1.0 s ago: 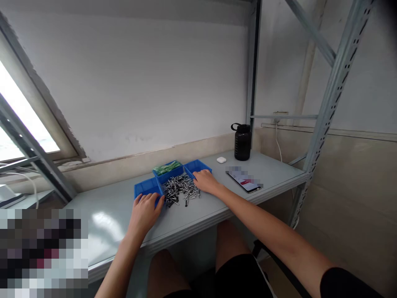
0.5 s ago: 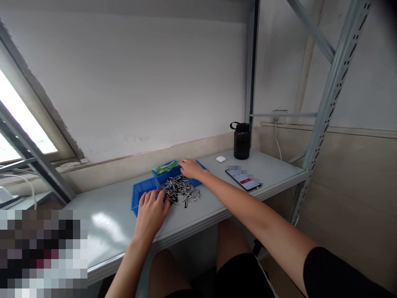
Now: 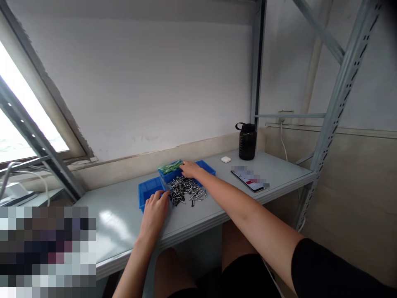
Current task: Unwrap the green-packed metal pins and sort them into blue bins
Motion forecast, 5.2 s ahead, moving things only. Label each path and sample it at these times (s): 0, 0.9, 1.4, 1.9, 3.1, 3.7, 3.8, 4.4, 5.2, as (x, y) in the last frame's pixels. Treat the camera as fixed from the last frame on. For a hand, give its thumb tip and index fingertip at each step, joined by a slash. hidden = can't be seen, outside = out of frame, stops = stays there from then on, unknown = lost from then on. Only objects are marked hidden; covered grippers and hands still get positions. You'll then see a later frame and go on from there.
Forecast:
blue plastic bin: (203, 171) (203, 171) (204, 173) (212, 172) (205, 173) stops
left hand: (166, 198)/(169, 192) (168, 200)/(170, 194) (221, 185)/(220, 174) (213, 181)/(217, 178) (206, 200)/(207, 197) (202, 193)/(203, 192) (198, 199)/(199, 198) (188, 206)/(190, 202) (184, 202)/(186, 200)

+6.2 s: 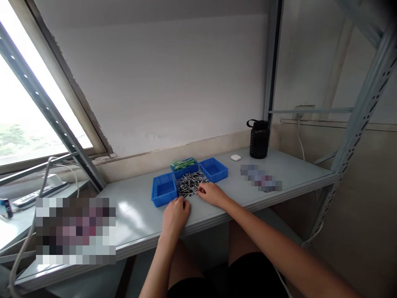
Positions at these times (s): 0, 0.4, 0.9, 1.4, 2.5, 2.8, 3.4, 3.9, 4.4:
left hand: (186, 202)/(186, 208) (196, 191)/(197, 194) (201, 197)/(202, 195) (192, 186)/(193, 186) (196, 188)/(198, 187) (192, 187)/(196, 187) (197, 189)/(199, 189) (194, 187)/(196, 187) (195, 187)/(196, 188)
right hand: (199, 193)/(199, 194) (200, 188)/(200, 190) (201, 188)/(200, 191) (201, 185)/(199, 188) (199, 188)/(196, 190) (198, 188)/(196, 190) (202, 182)/(201, 187) (199, 187)/(201, 194) (201, 184)/(198, 186)

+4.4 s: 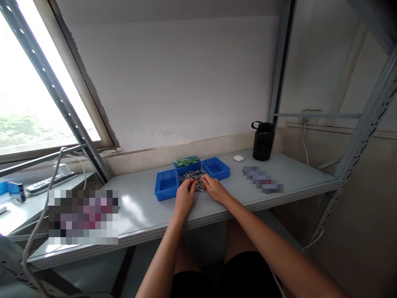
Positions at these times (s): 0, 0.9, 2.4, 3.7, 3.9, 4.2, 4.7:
left hand: (197, 183)/(198, 184) (183, 177)/(182, 175) (197, 190)/(200, 191) (201, 184)/(203, 184) (186, 177)/(189, 176) (191, 179)/(193, 178) (194, 179)/(195, 176)
right hand: (203, 181)/(200, 183) (202, 185)/(200, 185) (204, 187)/(201, 187) (200, 174)/(197, 174) (203, 170)/(201, 170) (202, 170)/(200, 173) (200, 174)/(196, 174)

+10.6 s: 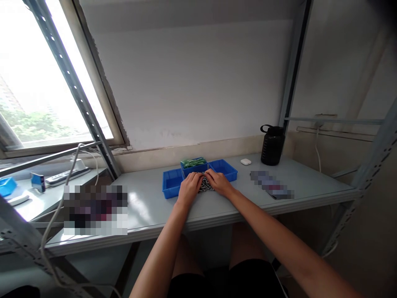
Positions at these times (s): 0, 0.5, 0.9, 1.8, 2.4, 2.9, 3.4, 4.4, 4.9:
left hand: (203, 179)/(203, 176) (199, 176)/(200, 173) (200, 177)/(200, 174) (187, 172)/(185, 172) (179, 173)/(178, 176) (178, 173)/(177, 173) (194, 177)/(195, 178) (199, 177)/(200, 178) (201, 178)/(201, 177)
right hand: (206, 175)/(204, 176) (209, 173)/(205, 176) (210, 173)/(206, 175) (204, 178)/(205, 180) (202, 190)/(203, 189) (202, 190)/(203, 190) (203, 190)/(202, 190) (208, 173)/(206, 173) (207, 175)/(204, 174)

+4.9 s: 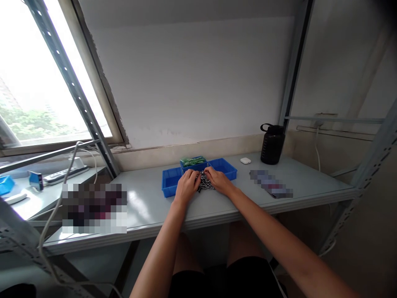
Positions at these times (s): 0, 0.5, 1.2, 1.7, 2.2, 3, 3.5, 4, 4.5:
right hand: (206, 175)/(204, 174) (205, 176)/(203, 175) (201, 182)/(202, 179) (207, 174)/(206, 175) (207, 174)/(205, 173) (206, 179)/(202, 178) (206, 175)/(203, 174) stops

